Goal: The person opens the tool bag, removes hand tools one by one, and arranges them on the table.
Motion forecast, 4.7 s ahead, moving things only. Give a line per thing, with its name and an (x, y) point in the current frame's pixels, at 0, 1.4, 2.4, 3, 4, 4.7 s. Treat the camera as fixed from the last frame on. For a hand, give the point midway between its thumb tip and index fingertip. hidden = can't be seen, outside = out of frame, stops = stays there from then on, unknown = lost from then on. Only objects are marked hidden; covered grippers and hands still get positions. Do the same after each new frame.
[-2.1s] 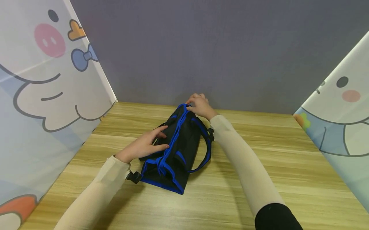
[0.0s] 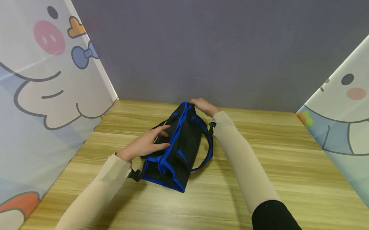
left hand: (168, 136) (168, 136) (168, 136) (168, 136) (169, 138) (186, 104)

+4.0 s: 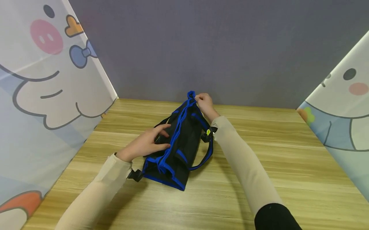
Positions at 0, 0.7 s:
left hand: (168, 136) (185, 102)

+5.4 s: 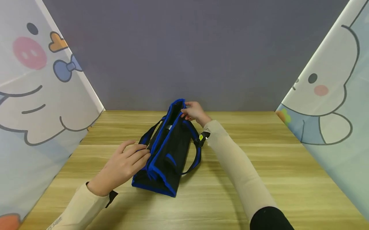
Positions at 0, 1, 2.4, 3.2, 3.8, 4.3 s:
left hand: (143, 158) (137, 180) (147, 166) (122, 167) (128, 167) (129, 173)
right hand: (182, 106) (182, 106) (177, 152) (191, 155) (190, 158) (191, 167)

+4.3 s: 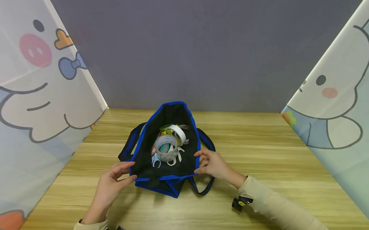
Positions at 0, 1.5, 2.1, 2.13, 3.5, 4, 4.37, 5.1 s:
white tape roll with yellow core: (176, 134) (178, 134) (177, 134) (177, 134) (199, 117) (216, 117) (221, 124) (220, 130)
right hand: (195, 168) (171, 127) (174, 131) (174, 131) (208, 112) (227, 116) (230, 125) (228, 132)

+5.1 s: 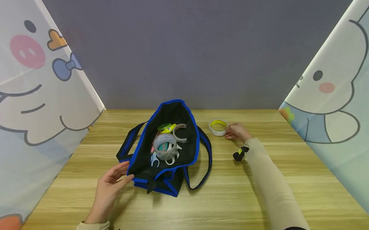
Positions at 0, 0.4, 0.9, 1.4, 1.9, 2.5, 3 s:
clear tape roll: (165, 146) (165, 146) (165, 146) (165, 146) (165, 146) (166, 146) (169, 131)
right hand: (227, 129) (228, 125) (214, 113) (183, 113) (167, 130) (169, 137) (173, 121)

